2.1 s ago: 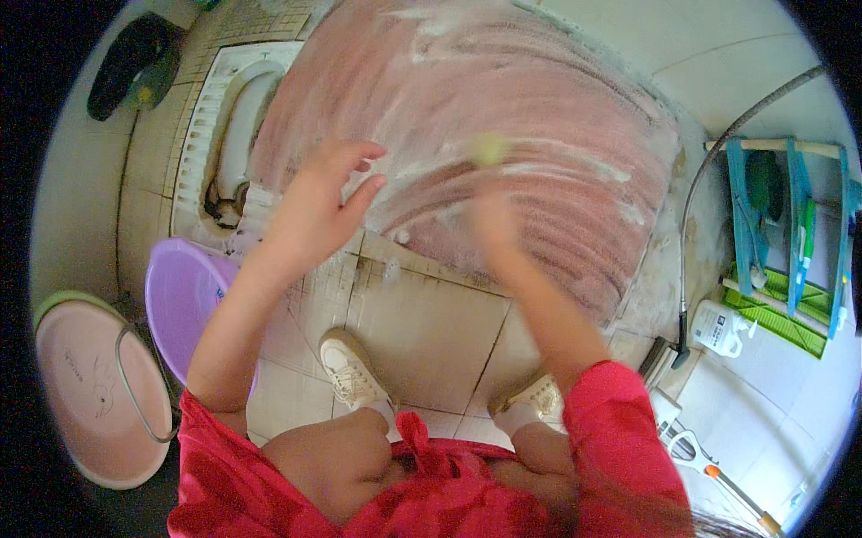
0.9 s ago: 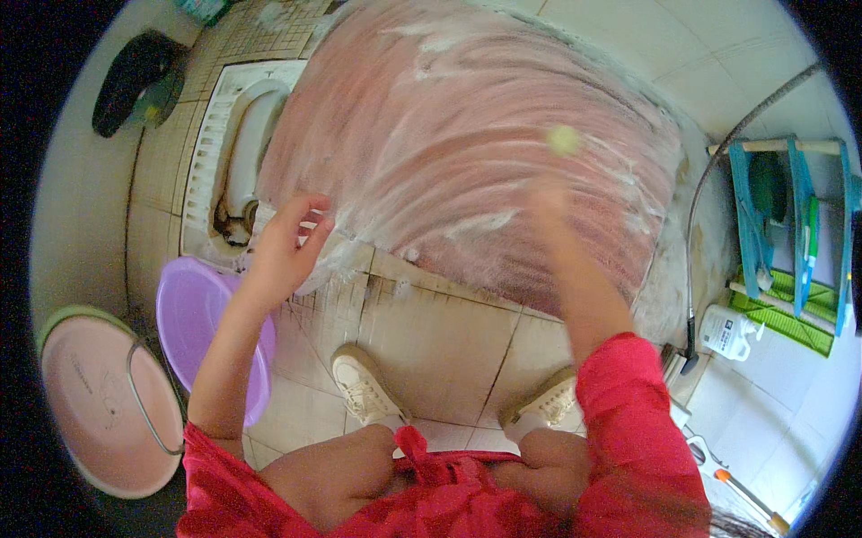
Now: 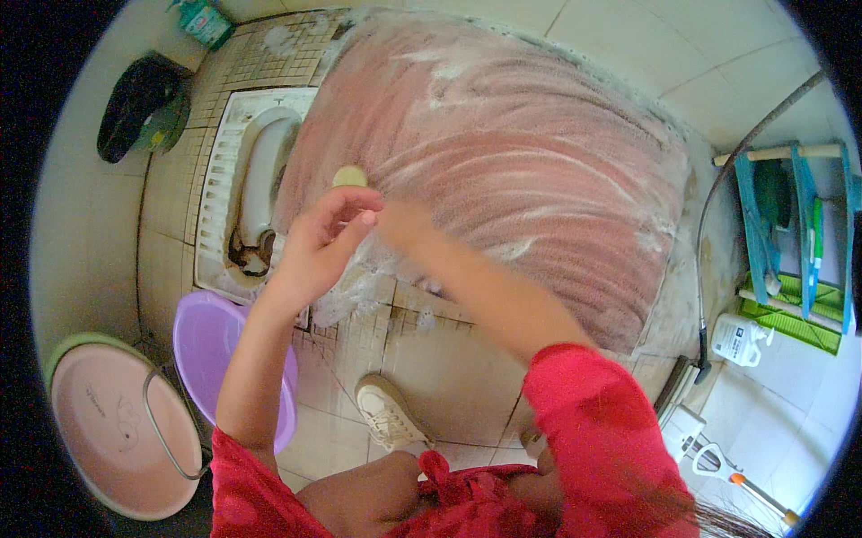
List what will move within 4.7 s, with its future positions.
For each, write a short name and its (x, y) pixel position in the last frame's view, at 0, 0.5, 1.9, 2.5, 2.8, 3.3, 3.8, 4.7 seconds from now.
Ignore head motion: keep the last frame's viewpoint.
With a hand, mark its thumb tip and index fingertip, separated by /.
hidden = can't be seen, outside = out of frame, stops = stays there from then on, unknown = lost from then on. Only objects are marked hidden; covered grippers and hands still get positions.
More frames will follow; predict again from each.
pale yellow scrub brush: (354, 182) (562, 133) (661, 229) (653, 240) (508, 229) (646, 288) (584, 299) (638, 346)
left hand: (360, 221)/(367, 208) (309, 235)/(317, 229) (421, 252)/(424, 245) (450, 252)/(452, 244) (475, 253)/(476, 242) (464, 258)/(465, 251) (483, 254)/(483, 243) (530, 332)/(527, 323)
right hand: (396, 205)/(397, 201) (530, 170)/(536, 173) (619, 225)/(621, 226) (628, 263)/(635, 252) (499, 273)/(508, 253) (621, 313)/(630, 298) (589, 335)/(582, 314) (631, 369)/(640, 361)

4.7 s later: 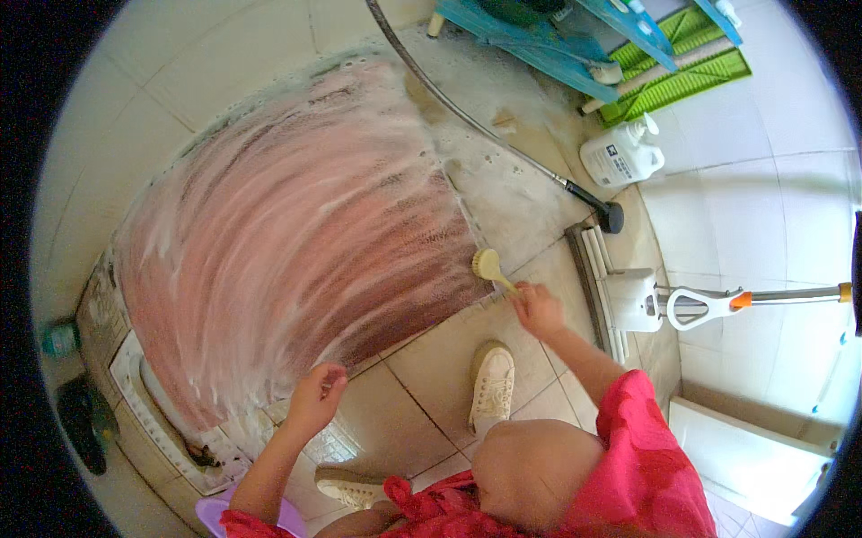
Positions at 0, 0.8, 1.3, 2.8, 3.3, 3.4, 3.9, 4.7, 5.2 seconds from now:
black handheld shower head: (601, 210) (602, 208) (476, 112) (288, 129) (266, 162) (260, 155) (359, 89) (391, 114) (274, 156)
flexible metal shower hose: (451, 108) (415, 91) (202, 28) (231, 89) (241, 99) (237, 111) (254, 112) (266, 130) (232, 118)
left hand: (345, 381)/(342, 373) (392, 345)/(385, 332) (391, 216)/(348, 155) (298, 209)/(273, 220) (295, 220)/(270, 236) (294, 217)/(272, 231) (334, 195)/(332, 180) (289, 218)/(292, 213) (239, 259)/(242, 254)
right hand: (517, 294)/(521, 278) (579, 195)/(580, 185) (392, 193)/(377, 170) (331, 87)/(311, 88) (316, 114)/(289, 107) (308, 120)/(282, 117) (355, 100)/(364, 107) (380, 125)/(389, 130) (277, 158)/(290, 160)

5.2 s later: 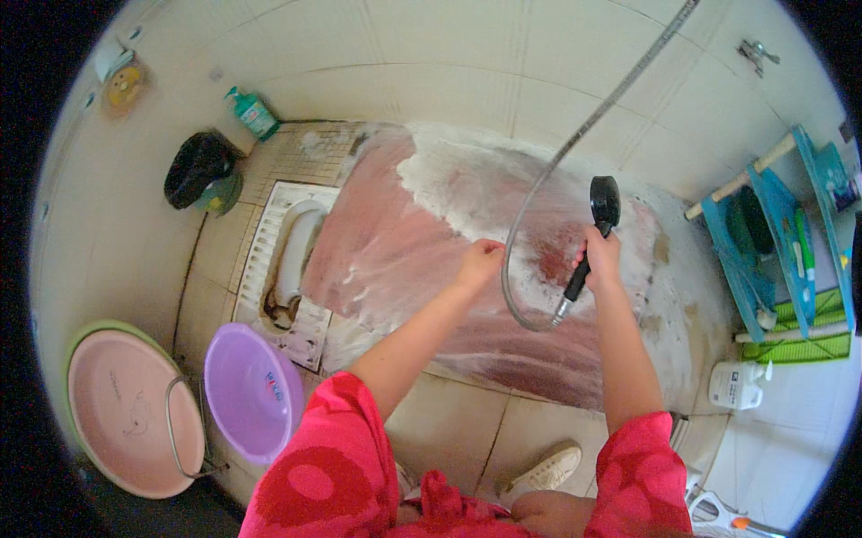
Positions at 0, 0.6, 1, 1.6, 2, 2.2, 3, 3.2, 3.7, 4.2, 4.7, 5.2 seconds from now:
black handheld shower head: (602, 227) (576, 202) (521, 183) (474, 185) (633, 215) (678, 260) (692, 278) (695, 275) (688, 239) (753, 289) (687, 310) (645, 355)
flexible metal shower hose: (555, 161) (556, 146) (581, 126) (558, 111) (626, 148) (611, 162) (495, 103) (480, 34) (640, 85) (507, 167) (524, 240) (517, 273)
left hand: (501, 249)/(502, 247) (472, 243)/(474, 242) (464, 239)/(468, 239) (422, 207)/(432, 204) (535, 264)/(531, 263) (572, 325)/(567, 306) (489, 286)/(477, 269) (480, 276)/(475, 265) (531, 286)/(531, 275) (519, 321)/(517, 302) (514, 399)/(509, 381) (494, 414)/(486, 395)
right hand: (589, 225)/(593, 233) (554, 199)/(558, 205) (504, 191)/(508, 198) (455, 202)/(478, 190) (618, 200)/(618, 209) (677, 245)/(672, 253) (695, 266)/(686, 267) (696, 263)/(687, 265) (675, 238)/(676, 241) (738, 289)/(746, 293) (680, 329)/(686, 321) (627, 372)/(631, 371)

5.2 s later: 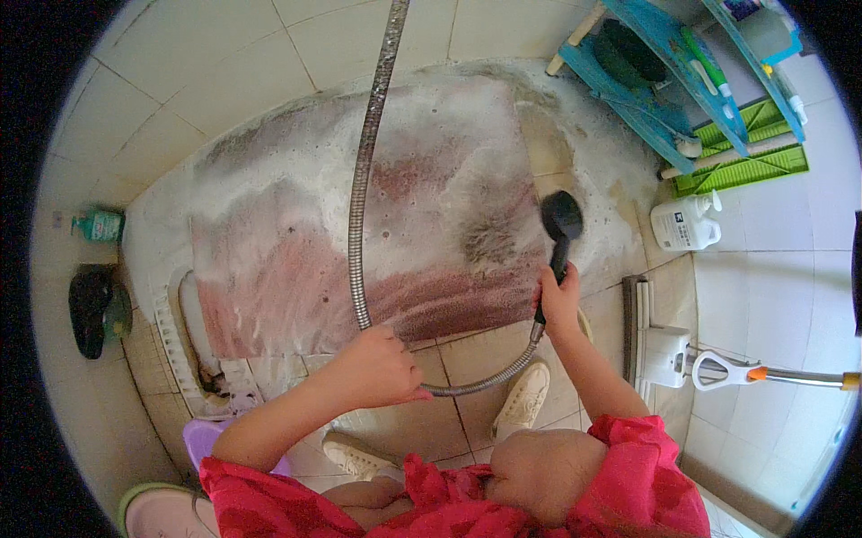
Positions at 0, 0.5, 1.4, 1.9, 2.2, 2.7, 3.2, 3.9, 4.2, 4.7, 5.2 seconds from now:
black handheld shower head: (560, 241) (568, 315) (508, 320) (525, 309) (549, 296) (533, 279) (527, 264) (468, 273) (405, 291) (413, 265) (357, 263)
flexible metal shower hose: (356, 235) (355, 243) (331, 258) (320, 258) (326, 251) (318, 251) (276, 255) (306, 221) (270, 248) (263, 228) (222, 228)
left hand: (413, 392)/(394, 377) (410, 388)/(393, 378) (377, 387)/(364, 373) (361, 370)/(355, 364) (358, 362)/(353, 364) (350, 360)/(346, 363) (326, 380)/(318, 381) (345, 398)/(342, 389) (307, 410)/(306, 404) (293, 394)/(289, 393) (270, 391)/(269, 392)
right hand: (547, 268)/(552, 264) (537, 335)/(548, 330) (492, 336)/(500, 331) (507, 323)/(518, 321) (514, 308)/(523, 310) (500, 297)/(511, 299) (494, 279)/(504, 281) (452, 296)/(465, 289) (396, 321)/(408, 314) (401, 294)/(409, 292) (348, 295)/(357, 290)

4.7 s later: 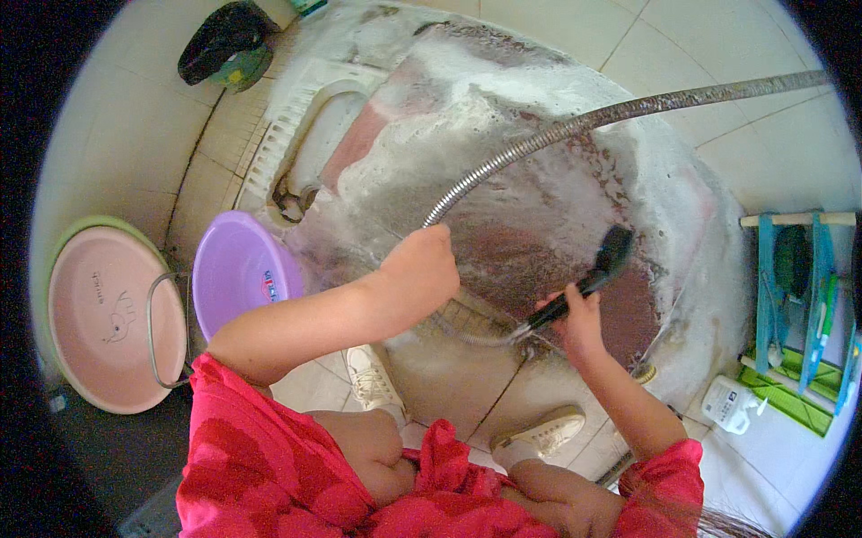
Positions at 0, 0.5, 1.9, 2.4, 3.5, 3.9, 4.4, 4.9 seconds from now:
black handheld shower head: (595, 274) (559, 233) (540, 195) (496, 175) (650, 402) (686, 369) (692, 379) (713, 331)
flexible metal shower hose: (545, 137) (512, 98) (542, 108) (522, 101) (536, 173) (564, 141) (599, 133) (592, 107)
left hand: (420, 287)/(415, 283) (399, 266)/(394, 265) (421, 282)/(417, 274) (402, 277)/(402, 268) (507, 317)/(510, 310) (523, 314)/(532, 305) (561, 315)/(568, 302) (559, 290)/(567, 277)
right hand: (569, 286)/(570, 289) (529, 249)/(535, 250) (519, 218)/(523, 219) (485, 201)/(491, 199) (649, 383)/(641, 380) (676, 357)/(670, 358) (692, 365)/(684, 365) (710, 318)/(702, 320)

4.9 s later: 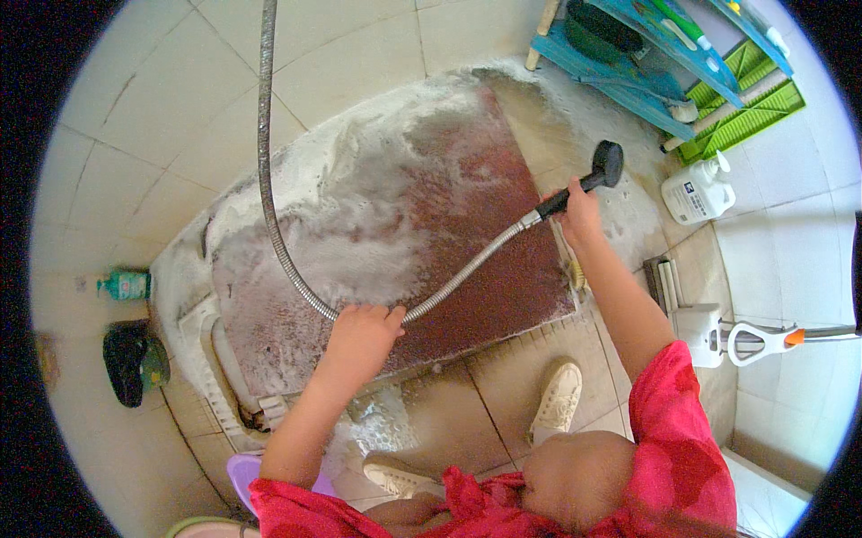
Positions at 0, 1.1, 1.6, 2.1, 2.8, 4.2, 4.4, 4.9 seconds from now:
black handheld shower head: (591, 180) (505, 108) (618, 277) (617, 295) (588, 259) (424, 141) (369, 149) (343, 172)
flexible metal shower hose: (269, 215) (243, 263) (334, 287) (340, 281) (319, 274) (240, 225) (229, 239) (232, 256)
left hand: (396, 335)/(392, 320) (352, 345)/(343, 334) (401, 401)/(407, 390) (411, 394)/(414, 387) (390, 381)/(390, 375) (314, 380)/(312, 378) (310, 392)/(309, 391) (314, 404)/(313, 404)
right hand: (573, 177)/(571, 185) (492, 113)/(490, 124) (596, 283)/(603, 289) (593, 305)/(600, 314) (560, 268)/(570, 275) (403, 151)/(412, 157) (360, 169)/(370, 172) (344, 186)/(352, 191)

